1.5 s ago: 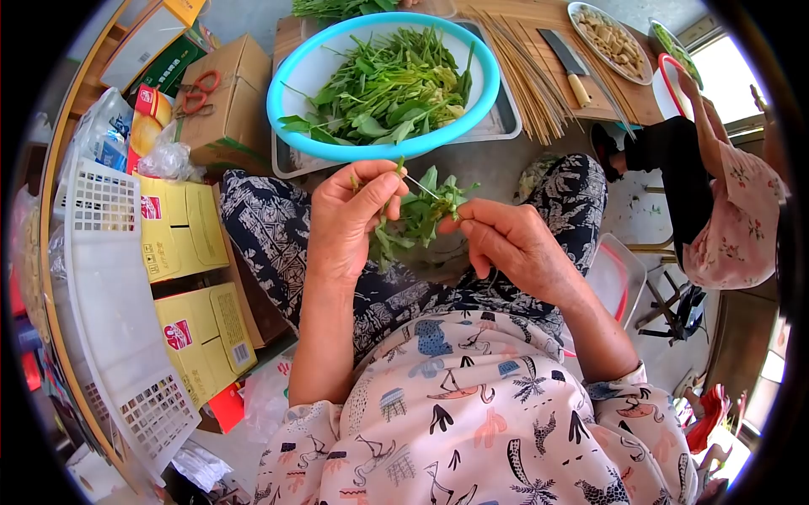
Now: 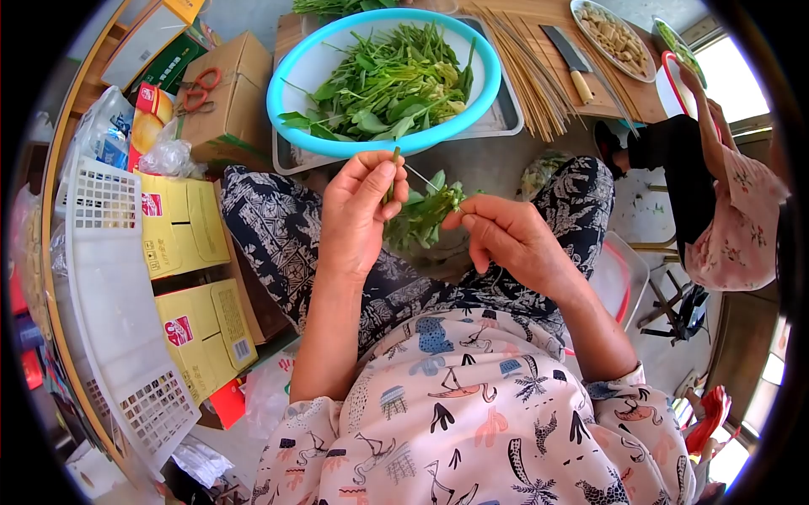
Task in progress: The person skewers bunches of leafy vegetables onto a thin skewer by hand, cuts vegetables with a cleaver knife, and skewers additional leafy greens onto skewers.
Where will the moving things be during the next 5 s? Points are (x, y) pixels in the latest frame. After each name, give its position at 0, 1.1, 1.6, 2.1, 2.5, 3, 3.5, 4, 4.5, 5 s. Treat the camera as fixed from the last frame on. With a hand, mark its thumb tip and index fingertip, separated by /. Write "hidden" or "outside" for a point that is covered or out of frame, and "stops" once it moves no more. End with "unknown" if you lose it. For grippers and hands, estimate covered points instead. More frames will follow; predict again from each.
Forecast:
thin metal skewer: (426, 182) (424, 186) (423, 187) (423, 191) (425, 197) (473, 138) (517, 145) (544, 150) (561, 154) (556, 148)
bunch of leafy greens: (426, 211) (423, 212) (421, 213) (422, 215) (422, 217) (447, 191) (516, 163) (514, 175) (533, 161) (547, 156)
left hand: (388, 166)/(397, 160) (397, 174)/(398, 164) (400, 179)/(396, 166) (400, 183)/(396, 171) (409, 194)/(406, 181) (482, 178)/(494, 133) (474, 211)/(475, 157) (413, 209)/(418, 175) (386, 85)/(391, 79) (383, 70)/(387, 68)
right hand: (472, 221)/(458, 232) (468, 222)/(455, 235) (468, 224)/(457, 236) (469, 225)/(457, 237) (465, 225)/(453, 238) (519, 183)/(504, 185) (610, 154)/(585, 151) (578, 166)/(561, 170) (562, 166)/(549, 167) (564, 169)/(550, 170)

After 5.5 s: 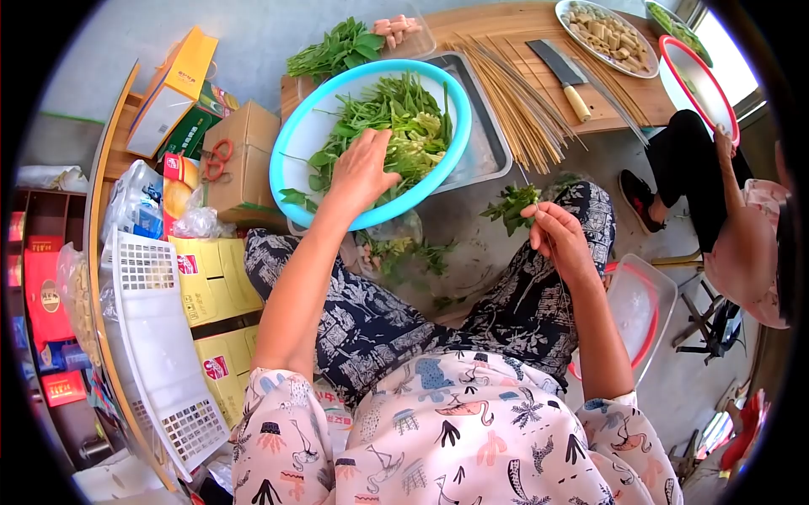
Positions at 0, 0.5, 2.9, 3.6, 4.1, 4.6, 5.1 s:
thin metal skewer: (532, 189) (531, 188) hidden (535, 202) (437, 215) (433, 202) (369, 241)
bunch of leafy greens: (519, 205) (516, 209) hidden (510, 216) (406, 195) (406, 223) (357, 230)
handful of leafy green stems: (339, 183) (339, 181) (325, 180) (290, 198) (383, 283) (284, 291) (344, 314)
left hand: (394, 171)/(388, 136) (324, 148)/(333, 134) (361, 195)/(359, 182) (284, 147)/(294, 139) (402, 243)/(412, 228) (283, 263)/(296, 257) (353, 268)/(355, 252)

